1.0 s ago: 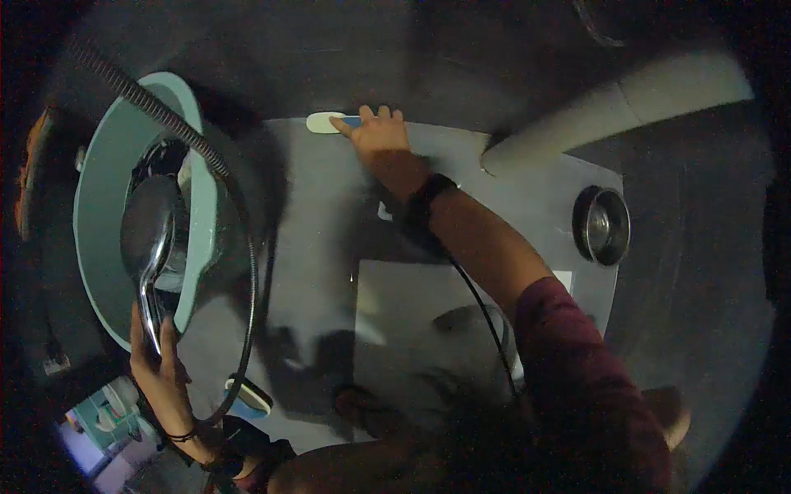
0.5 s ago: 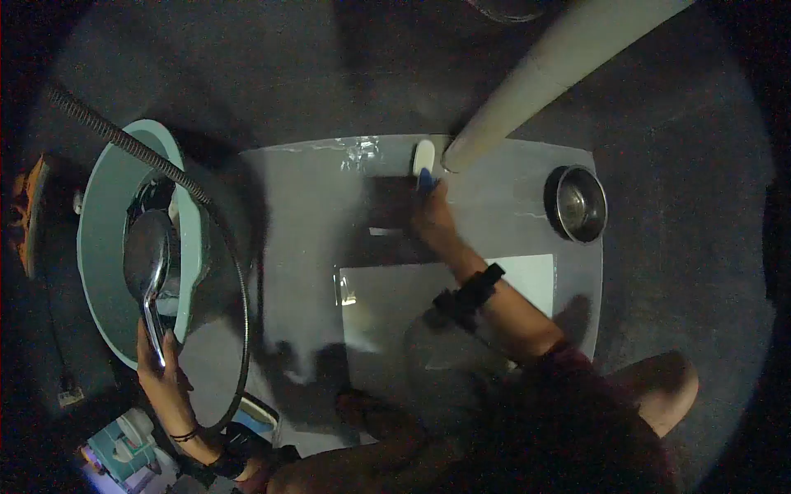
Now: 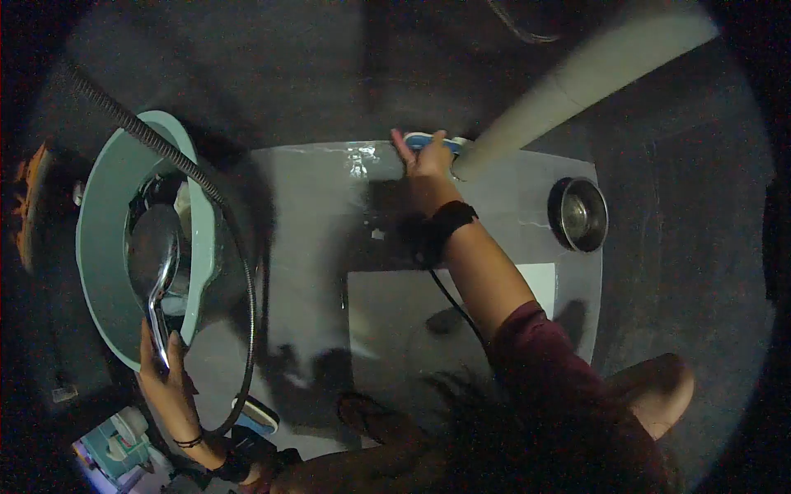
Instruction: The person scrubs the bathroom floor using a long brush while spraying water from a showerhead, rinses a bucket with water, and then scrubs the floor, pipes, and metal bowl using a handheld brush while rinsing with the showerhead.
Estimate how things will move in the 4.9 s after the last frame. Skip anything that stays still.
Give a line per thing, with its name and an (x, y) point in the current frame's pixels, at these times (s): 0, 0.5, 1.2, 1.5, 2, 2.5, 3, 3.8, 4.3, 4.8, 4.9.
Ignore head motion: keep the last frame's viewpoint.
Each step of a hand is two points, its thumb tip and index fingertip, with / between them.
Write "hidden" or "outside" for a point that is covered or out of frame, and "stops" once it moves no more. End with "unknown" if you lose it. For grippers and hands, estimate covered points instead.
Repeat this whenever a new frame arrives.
chrome handheld showerhead: (156, 269) (158, 269) (158, 266) (158, 266) (159, 268) (156, 269) (134, 267) (226, 187) (261, 104) (276, 65) (315, 54)
white and blue long-handled scrub brush: (435, 143) (377, 150) (435, 151) (348, 157) (439, 169) (408, 189) (423, 169) (493, 229) (630, 199) (584, 171) (583, 175)
left hand: (172, 333)/(147, 312) (170, 334)/(145, 315) (172, 331)/(146, 313) (170, 333)/(145, 313) (170, 333)/(151, 318) (168, 330)/(145, 312) (171, 343)/(142, 324) (262, 277)/(223, 241) (270, 205)/(246, 158) (251, 285)/(193, 195) (315, 313)/(252, 226)
right hand: (446, 129)/(430, 131) (354, 158)/(371, 141) (417, 133)/(403, 139) (319, 174)/(333, 161) (410, 192)/(421, 194) (412, 207)/(424, 199) (413, 192)/(426, 185) (488, 241)/(497, 234) (632, 195)/(623, 208) (579, 181)/(577, 184) (577, 191)/(577, 190)

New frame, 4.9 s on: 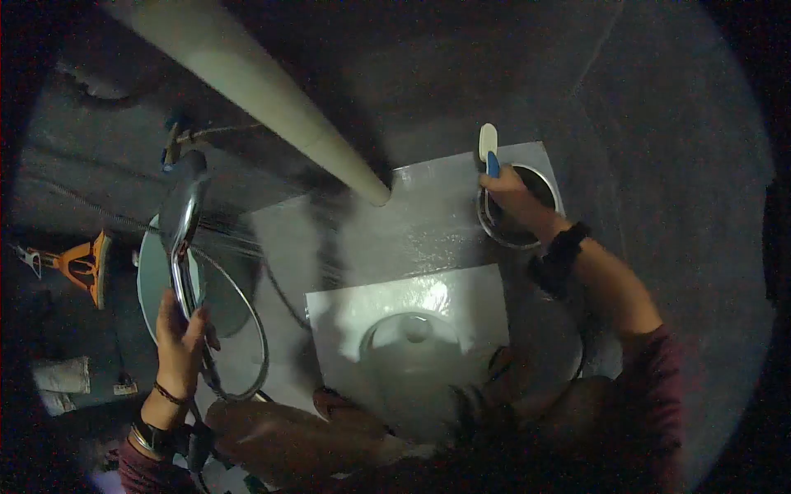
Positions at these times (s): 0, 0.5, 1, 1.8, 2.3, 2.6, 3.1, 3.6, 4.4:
chrome handheld showerhead: (180, 225) (277, 268) (399, 201) (367, 199) (282, 267) (271, 267) (169, 277) (131, 354) (173, 241)
white and blue long-handled scrub brush: (491, 161) (533, 195) (504, 210) (523, 193) (565, 213) (498, 272) (482, 236) (426, 223) outside
round metal bowl: (517, 206) (509, 209) (513, 207) (478, 181) stops
left hand: (197, 304)/(183, 281) (330, 324)/(315, 313) (391, 272)/(372, 267) (365, 275)/(353, 254) (256, 324)/(251, 304) (253, 332)/(248, 313) (181, 346)/(173, 331) (164, 408)/(152, 393) (201, 296)/(193, 286)
right hand: (483, 181)/(493, 177) (533, 200)/(522, 199) (508, 215)/(491, 212) (522, 217)/(526, 210) (556, 221)/(565, 216) (519, 266)/(529, 252) (487, 253)/(485, 226) (443, 235)/(432, 212) (448, 48)/(426, 2)

